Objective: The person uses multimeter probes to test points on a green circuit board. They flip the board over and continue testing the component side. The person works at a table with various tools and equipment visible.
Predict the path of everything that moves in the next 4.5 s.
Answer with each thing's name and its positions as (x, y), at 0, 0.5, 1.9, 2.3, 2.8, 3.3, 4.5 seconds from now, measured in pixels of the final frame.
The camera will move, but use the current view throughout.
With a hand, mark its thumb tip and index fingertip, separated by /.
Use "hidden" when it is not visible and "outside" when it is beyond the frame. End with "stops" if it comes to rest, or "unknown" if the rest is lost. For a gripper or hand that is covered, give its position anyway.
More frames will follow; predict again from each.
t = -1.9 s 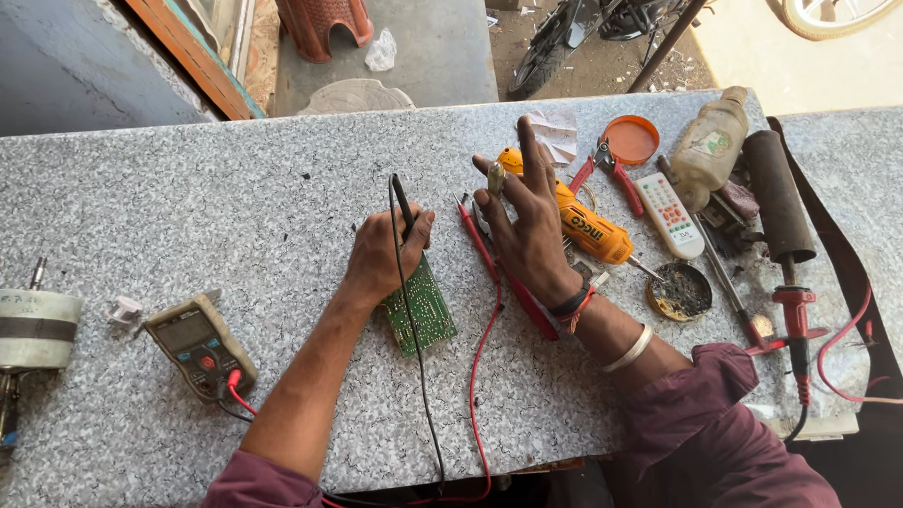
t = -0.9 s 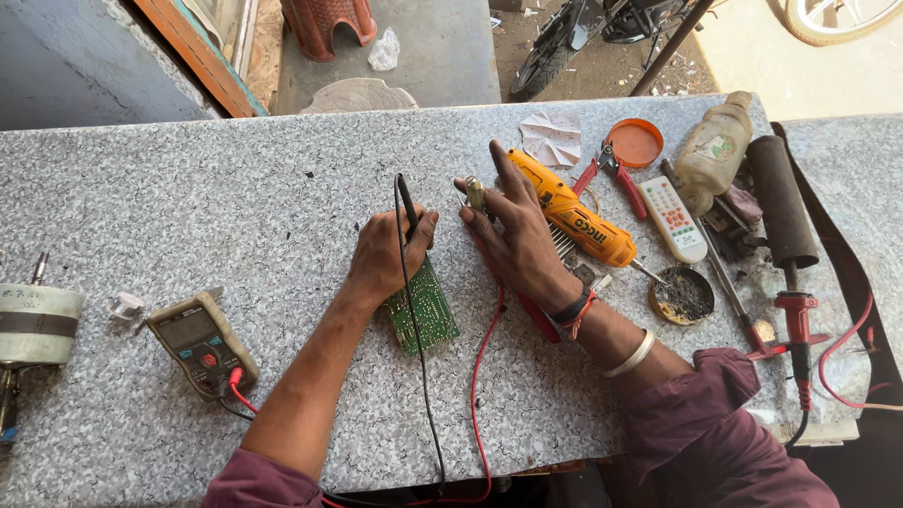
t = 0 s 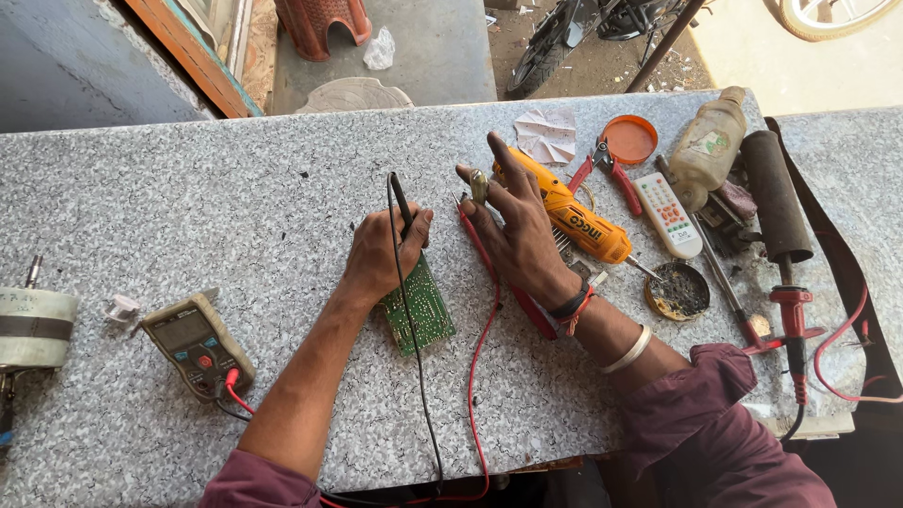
clear-handled tester screwdriver: (478, 186) (479, 191) (469, 196) (470, 196) (483, 185) (502, 201) (452, 231)
right hand: (464, 205)/(458, 168) (463, 210)/(456, 169) (455, 218)/(448, 178) (456, 216)/(449, 179) (468, 202)/(462, 167) (480, 214)/(468, 187) (445, 256)/(479, 265)

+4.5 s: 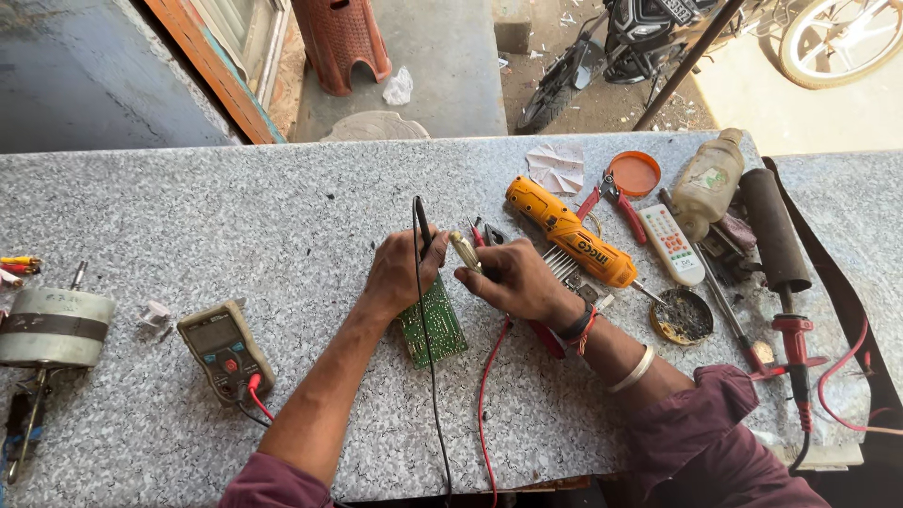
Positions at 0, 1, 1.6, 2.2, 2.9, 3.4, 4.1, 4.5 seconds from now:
black multimeter probe: (423, 226) (424, 225) (427, 225) (429, 226) (438, 220) stops
clear-handled tester screwdriver: (466, 253) (460, 259) (463, 257) (475, 241) (510, 255) stops
left hand: (446, 233)/(434, 257) (447, 235)/(435, 259) (450, 234)/(435, 257) (452, 233)/(437, 256) (460, 232)/(446, 253) stops
right hand: (459, 276)/(490, 286) (456, 283)/(494, 288) (457, 282)/(497, 286) (464, 269)/(472, 272) (481, 271)/(478, 269) stops

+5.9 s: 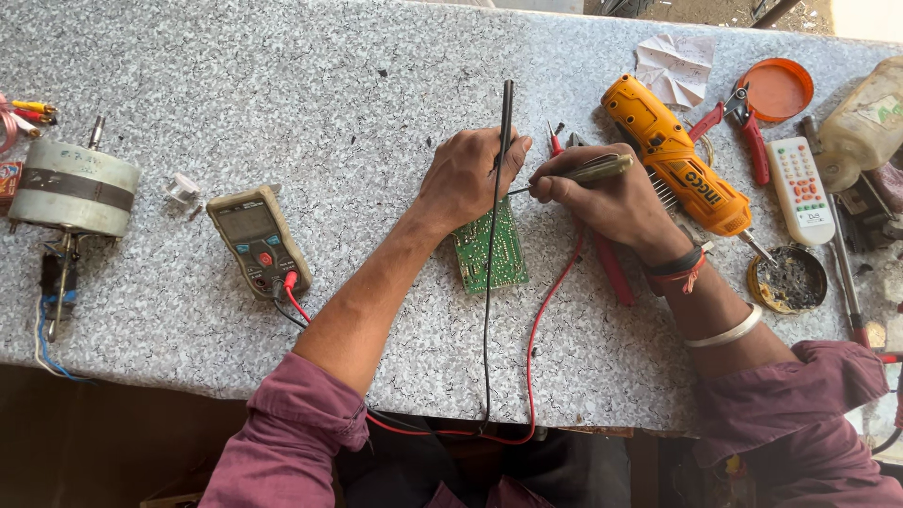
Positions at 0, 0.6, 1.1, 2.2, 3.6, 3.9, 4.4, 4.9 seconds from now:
black multimeter probe: (506, 120) (497, 116) (499, 118) (497, 118) (482, 125) (479, 124) (481, 127) (470, 124)
clear-handled tester screwdriver: (580, 174) (579, 171) (579, 173) (578, 184) (554, 194) stops
left hand: (532, 138)/(507, 166) (523, 122)/(503, 160) (528, 125)/(504, 157) (523, 126)/(499, 159) (510, 127)/(508, 135) (508, 125)/(505, 135) (511, 127)/(504, 141) (500, 120)/(517, 137)
right hand: (544, 187)/(539, 179) (542, 183)/(538, 173) (547, 186)/(542, 174) (547, 184)/(527, 168) (521, 206)/(521, 183) (519, 206)/(519, 185) (520, 206)/(514, 184) (525, 203)/(519, 188)

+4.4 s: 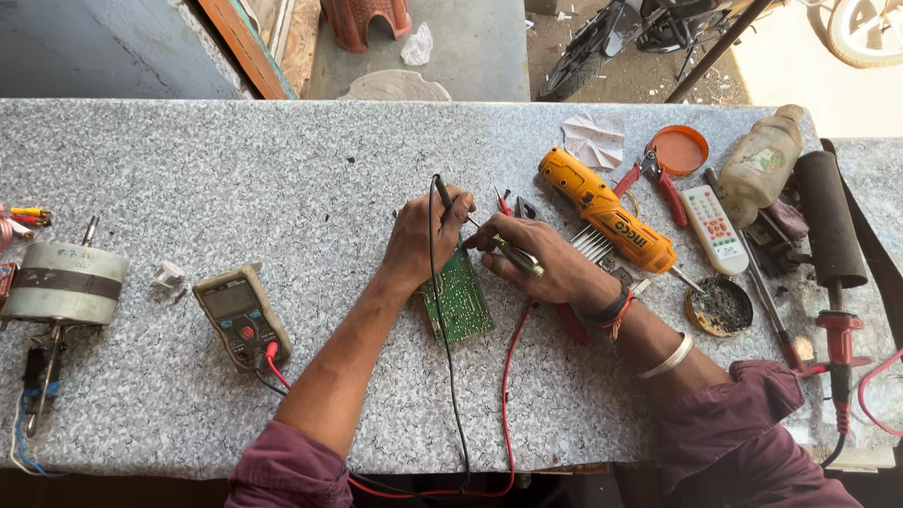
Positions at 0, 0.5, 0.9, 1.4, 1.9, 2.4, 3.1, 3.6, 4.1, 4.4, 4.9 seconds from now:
black multimeter probe: (444, 196) (434, 194) (431, 190) (433, 184) (443, 183) (450, 188) (450, 182) stops
clear-handled tester screwdriver: (511, 250) (515, 250) (526, 242) (552, 233) (546, 240) stops
left hand: (470, 194)/(467, 207) (459, 189)/(477, 202) (450, 182)/(471, 189) (457, 181)/(462, 211) (468, 182)/(470, 211) (480, 192)/(471, 216) stops
right hand: (485, 262)/(478, 243) (489, 259)/(482, 246) (497, 248)/(492, 240) (507, 230)/(498, 226) (506, 245)/(499, 241) (511, 253)/(498, 246) (507, 262)/(497, 250) (510, 256)/(498, 246) stops

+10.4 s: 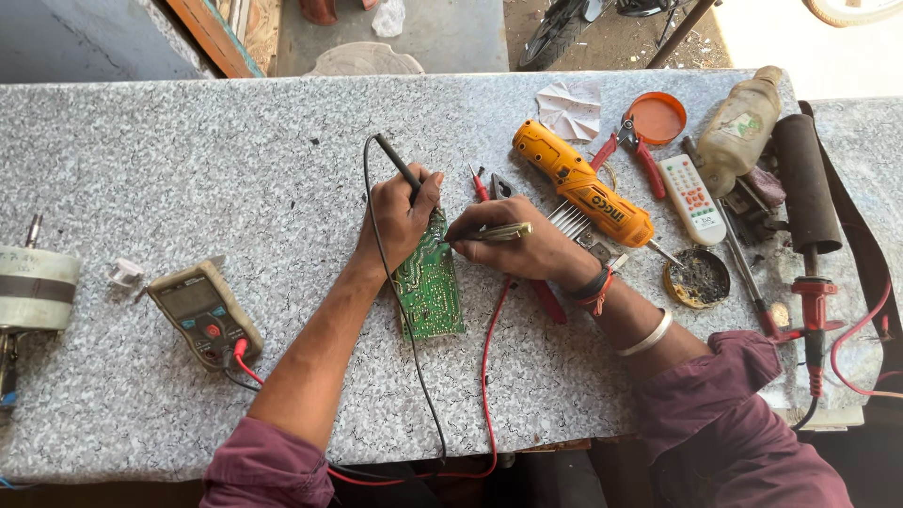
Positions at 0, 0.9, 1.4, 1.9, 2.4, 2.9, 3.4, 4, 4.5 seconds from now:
clear-handled tester screwdriver: (494, 233) (485, 233) (486, 232) (487, 234) (491, 235) (502, 236) (502, 239) (504, 242) (527, 229)
right hand: (463, 250)/(450, 236) (456, 250)/(444, 237) (458, 250)/(446, 236) (457, 250)/(445, 237) (457, 252)/(449, 239) (459, 251)/(457, 242) (460, 253)/(456, 245) (464, 255)/(458, 247) (476, 246)/(494, 233)

